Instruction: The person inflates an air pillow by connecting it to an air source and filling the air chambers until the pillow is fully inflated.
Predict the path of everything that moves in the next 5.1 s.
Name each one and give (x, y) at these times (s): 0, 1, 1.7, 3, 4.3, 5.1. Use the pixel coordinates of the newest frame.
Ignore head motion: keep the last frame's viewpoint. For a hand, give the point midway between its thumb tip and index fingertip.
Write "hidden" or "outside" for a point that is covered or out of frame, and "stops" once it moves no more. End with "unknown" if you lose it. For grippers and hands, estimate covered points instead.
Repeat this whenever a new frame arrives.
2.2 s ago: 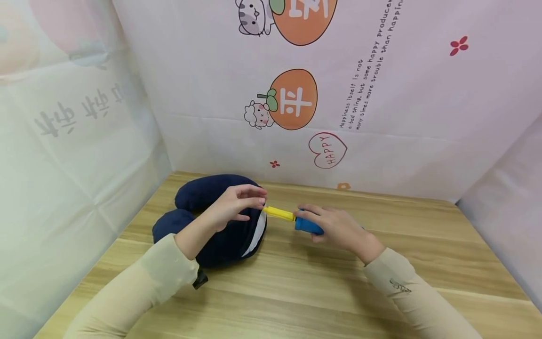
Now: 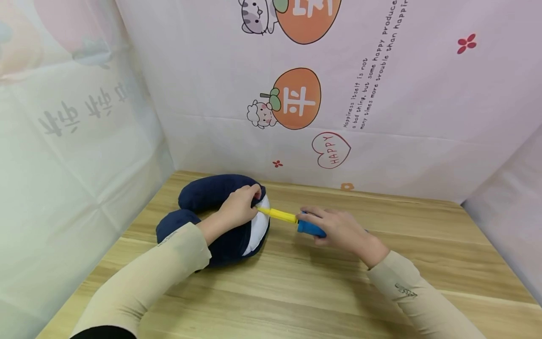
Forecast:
blue and yellow hand pump: (324, 230) (321, 219) (321, 213) (328, 193) (360, 206) (410, 227)
right hand: (309, 228) (308, 221) (308, 216) (314, 204) (353, 201) (401, 206)

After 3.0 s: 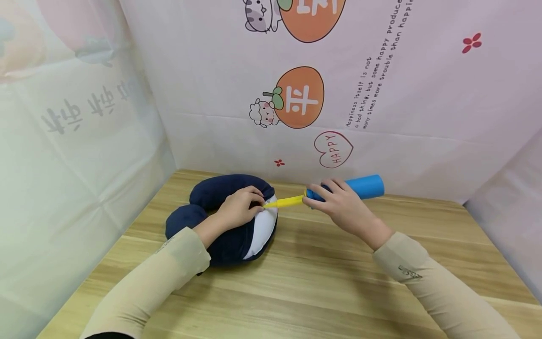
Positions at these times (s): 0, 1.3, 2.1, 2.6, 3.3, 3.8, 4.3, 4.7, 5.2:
blue and yellow hand pump: (331, 192) (363, 206) (413, 227) (429, 235) (436, 241) stops
right hand: (316, 203) (356, 200) (404, 206) (423, 211) (431, 223) (429, 226) (429, 226) (429, 225) (431, 214)

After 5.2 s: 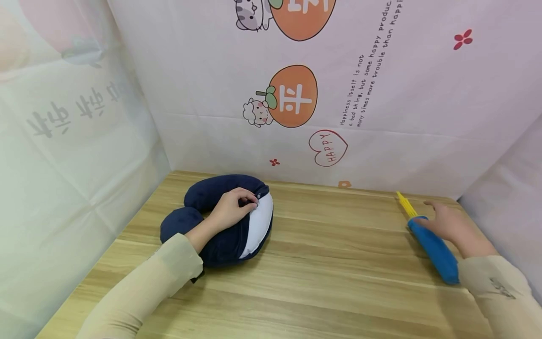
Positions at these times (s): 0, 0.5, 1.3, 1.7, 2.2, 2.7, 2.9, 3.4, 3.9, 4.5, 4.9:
navy U-shaped neck pillow: (235, 225) (235, 224) (235, 226) (243, 226) (245, 227) (248, 225) stops
left hand: (262, 205) (262, 205) (265, 206) (271, 207) (274, 208) (275, 209) (275, 210) (276, 211) (275, 209) (277, 209) (278, 213)
right hand: (426, 211) (391, 185) (305, 185) (278, 197) (279, 200) (280, 201) (280, 200) (277, 208) stops

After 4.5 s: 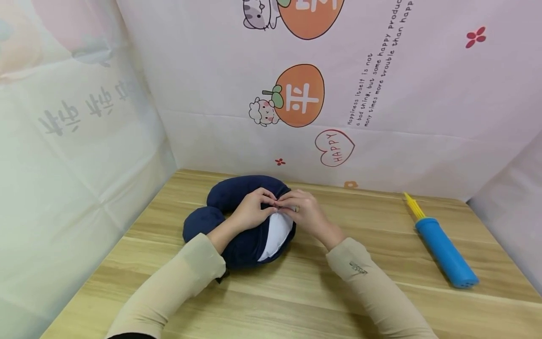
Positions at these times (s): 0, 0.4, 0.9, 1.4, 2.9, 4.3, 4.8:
navy U-shaped neck pillow: (256, 225) (255, 228) (255, 228) (255, 227) (253, 223) (263, 219) (266, 217)
left hand: (282, 209) (283, 213) (282, 211) (284, 213) (283, 210) (294, 221) (294, 226)
right hand: (283, 208) (284, 210) (284, 210) (285, 211) (287, 218) (298, 196) (297, 197)

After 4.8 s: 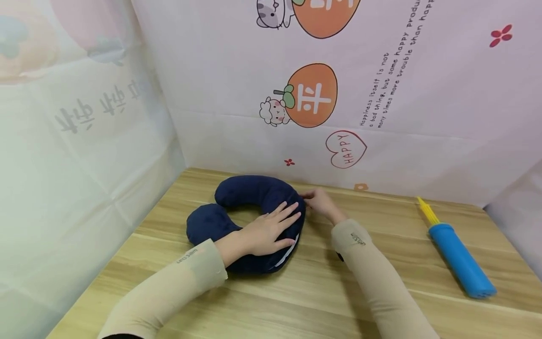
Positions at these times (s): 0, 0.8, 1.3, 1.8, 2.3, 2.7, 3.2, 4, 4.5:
navy U-shaped neck pillow: (274, 218) (276, 217) (275, 217) (275, 217) (275, 217) (275, 217) (275, 216) (281, 210) (282, 211)
right hand: (306, 198) (312, 204) (314, 211) (314, 220) (314, 223) (313, 228) (310, 236) (314, 230) (315, 236)

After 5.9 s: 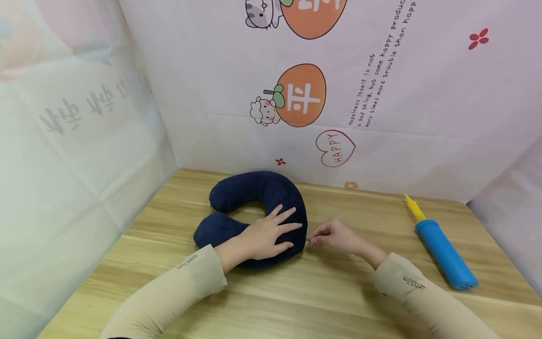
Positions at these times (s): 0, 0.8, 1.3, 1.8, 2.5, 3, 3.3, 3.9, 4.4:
navy U-shaped neck pillow: (283, 209) (284, 207) (286, 206) (290, 202) (297, 200) (297, 198) (299, 197) (299, 195) (300, 204)
right hand: (316, 241) (313, 250) (309, 247) (324, 237) (332, 238) (328, 235) (332, 230) (337, 220) (323, 208)

